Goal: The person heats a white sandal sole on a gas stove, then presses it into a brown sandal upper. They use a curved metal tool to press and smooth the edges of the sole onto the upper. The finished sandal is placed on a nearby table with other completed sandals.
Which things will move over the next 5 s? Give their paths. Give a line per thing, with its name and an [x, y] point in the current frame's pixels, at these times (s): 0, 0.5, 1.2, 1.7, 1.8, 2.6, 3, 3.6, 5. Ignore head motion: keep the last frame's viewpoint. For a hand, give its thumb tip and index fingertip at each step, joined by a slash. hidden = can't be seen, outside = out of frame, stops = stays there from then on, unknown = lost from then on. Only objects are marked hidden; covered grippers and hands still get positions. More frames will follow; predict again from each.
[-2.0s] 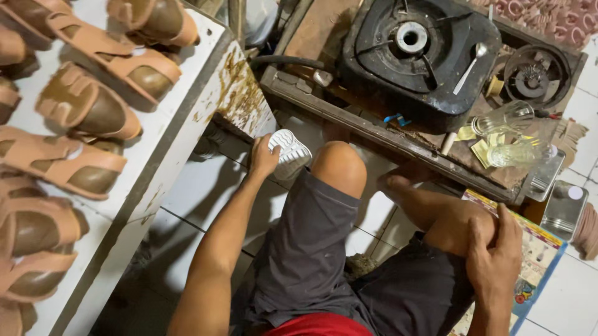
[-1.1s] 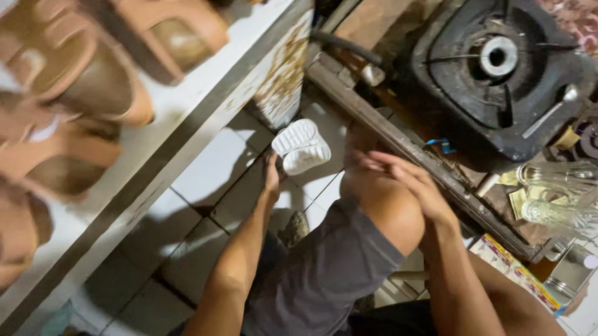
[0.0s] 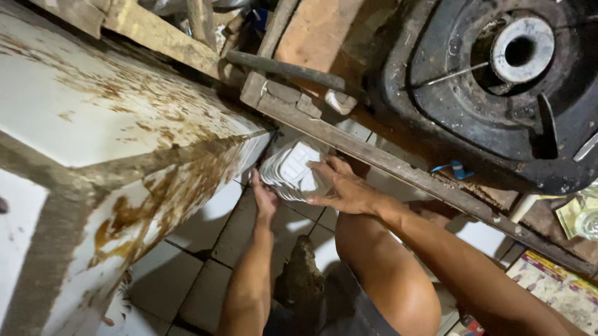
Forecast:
stack of white soles: [294, 171] [288, 189] [291, 199] [292, 171] [289, 172] [289, 150] stops
left hand: [251, 157]/[276, 150] [251, 192]/[245, 198] [280, 225]/[250, 205] [287, 181]/[267, 177] [282, 176]/[263, 173] [284, 160]/[242, 162] [298, 267]/[289, 208] [377, 325]/[382, 289] [370, 226]/[362, 217]
right hand: [307, 204]/[305, 163] [319, 175]/[309, 167] [309, 153]/[291, 164] [303, 153]/[292, 158] [298, 156]/[291, 164] [403, 244]/[406, 210] outside outside [597, 122]/outside

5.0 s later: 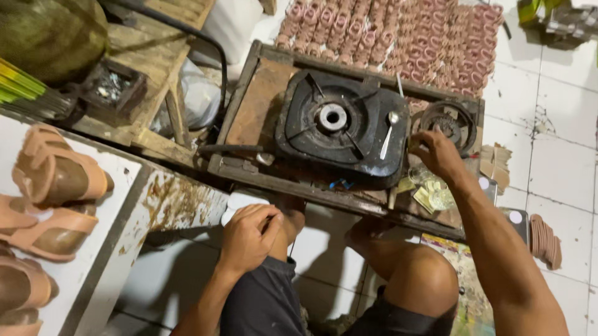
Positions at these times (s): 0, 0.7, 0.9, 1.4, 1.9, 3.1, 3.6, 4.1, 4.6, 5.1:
white sandal sole: hidden hidden hidden hidden hidden hidden hidden [221, 269] [258, 176] [334, 86]
brown sandal upper on a last: [60, 170] [60, 170] [60, 170] [60, 170] [60, 170] [60, 170] [60, 170] [131, 136] [391, 215] [399, 211]
left hand: [279, 216]/[276, 214] [286, 216]/[285, 213] [284, 214]/[283, 211] [291, 214]/[288, 210] [288, 211]/[285, 207] [248, 226]/[249, 201] [240, 217]/[241, 210] [212, 258]/[216, 247] [257, 195]/[270, 166] [342, 90]/[322, 43]
right hand: [410, 148]/[409, 144] [410, 140]/[408, 138] [406, 142]/[406, 135] [405, 145]/[405, 142] [403, 146]/[414, 117] [406, 293]/[433, 265] [228, 250]/[217, 193] [164, 156]/[152, 101] [419, 200]/[388, 188] [427, 201]/[399, 186]

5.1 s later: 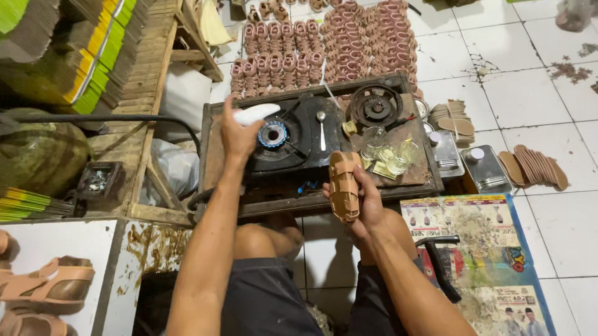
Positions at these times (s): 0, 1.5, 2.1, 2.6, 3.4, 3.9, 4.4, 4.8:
white sandal sole: [255, 114] [264, 118] [243, 149] [257, 116] [247, 156] [263, 112] [251, 178] [273, 199]
brown sandal upper on a last: [345, 186] [347, 187] [344, 185] [345, 186] [346, 186] [346, 183] [287, 116] [275, 125]
left hand: [262, 114]/[231, 88] [267, 133]/[243, 111] [241, 151]/[251, 143] [269, 124]/[211, 97] [241, 153]/[254, 141] [272, 132]/[252, 110] [244, 167]/[241, 157] [247, 187]/[268, 175]
right hand: [360, 168]/[339, 167] [362, 170]/[342, 163] [356, 169]/[335, 170] [358, 167]/[338, 168] [362, 169]/[337, 168] [359, 166]/[339, 165] [284, 114]/[291, 110] [262, 126]/[278, 118]

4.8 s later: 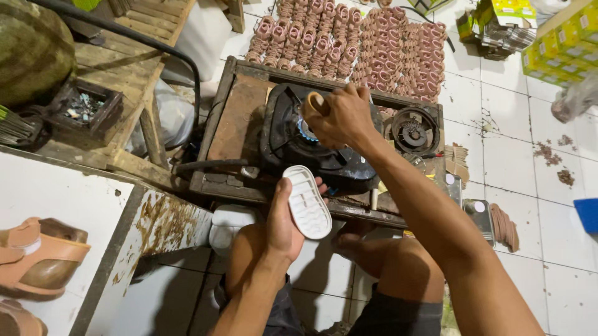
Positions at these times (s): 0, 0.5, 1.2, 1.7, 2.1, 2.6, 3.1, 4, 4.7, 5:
white sandal sole: [306, 202] [291, 189] [294, 188] [298, 189] [336, 242] [353, 276] [353, 286] [343, 281] [354, 318] [352, 320]
brown sandal upper on a last: [320, 117] [317, 116] [307, 85] [381, 183] [398, 274] [380, 301] [374, 315] [363, 303] outside outside
left hand: [284, 181]/[304, 173] [257, 173]/[288, 161] [262, 167]/[290, 158] [268, 168]/[295, 159] [310, 216]/[335, 195] [341, 280]/[352, 242] [338, 293]/[355, 254] [333, 284]/[348, 255] outside/[352, 300] outside/[351, 303]
right hand: [307, 113]/[324, 110] [305, 114]/[320, 106] [297, 85]/[309, 88] [402, 165]/[370, 154] [432, 273]/[390, 246] [358, 326]/[404, 282] outside/[397, 297] [345, 326]/[381, 282] outside outside

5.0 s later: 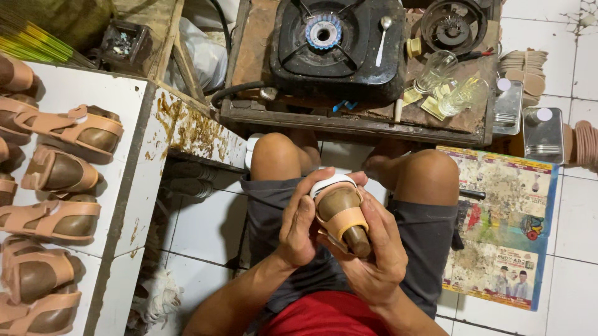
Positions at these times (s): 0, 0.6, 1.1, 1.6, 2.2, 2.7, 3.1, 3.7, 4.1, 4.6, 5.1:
white sandal sole: [332, 184] [327, 188] [327, 191] [331, 208] [370, 227] [361, 273] [358, 264] [349, 274] [363, 241] [363, 153] [359, 149]
brown sandal upper on a last: [342, 217] [339, 221] [346, 221] [353, 230] [372, 272] [370, 313] [359, 307] [354, 313] [342, 255] [364, 137] [365, 137]
left hand: [304, 199]/[332, 171] [301, 201]/[330, 176] [304, 207]/[331, 181] [312, 225]/[333, 189] [338, 262]/[367, 221] [342, 274]/[371, 277] [334, 271]/[354, 276] [332, 287]/[349, 282] [331, 238]/[344, 206] [366, 166]/[367, 117] [373, 152]/[370, 126]
right hand: [320, 238]/[364, 201] [316, 239]/[360, 202] [322, 240]/[365, 201] [330, 253]/[367, 208] [385, 273]/[379, 253] [385, 310]/[388, 277] [363, 308]/[379, 270] [354, 312]/[374, 271] [352, 290]/[343, 249] [375, 173]/[397, 140] [382, 161]/[391, 141]

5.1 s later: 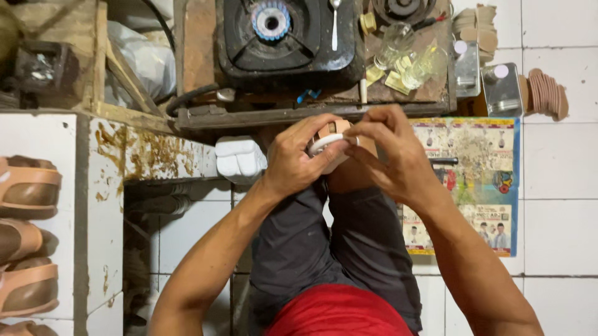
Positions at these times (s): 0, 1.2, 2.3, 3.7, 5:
white sandal sole: [328, 144] [343, 201] [354, 202] [354, 204] [354, 209]
brown sandal upper on a last: [332, 131] [325, 226] [377, 232] [334, 209] [335, 212]
curved metal hammer-like tool: [442, 162] [442, 162] [442, 162] [489, 178] [415, 213]
left hand: [342, 145]/[334, 118] [323, 231]/[329, 181] [343, 215]/[350, 190] [322, 193]/[333, 166] [325, 200]/[341, 175]
right hand: [352, 152]/[358, 130] [355, 212]/[351, 188] [411, 256]/[390, 184] [470, 186]/[500, 161] [382, 221]/[367, 213]

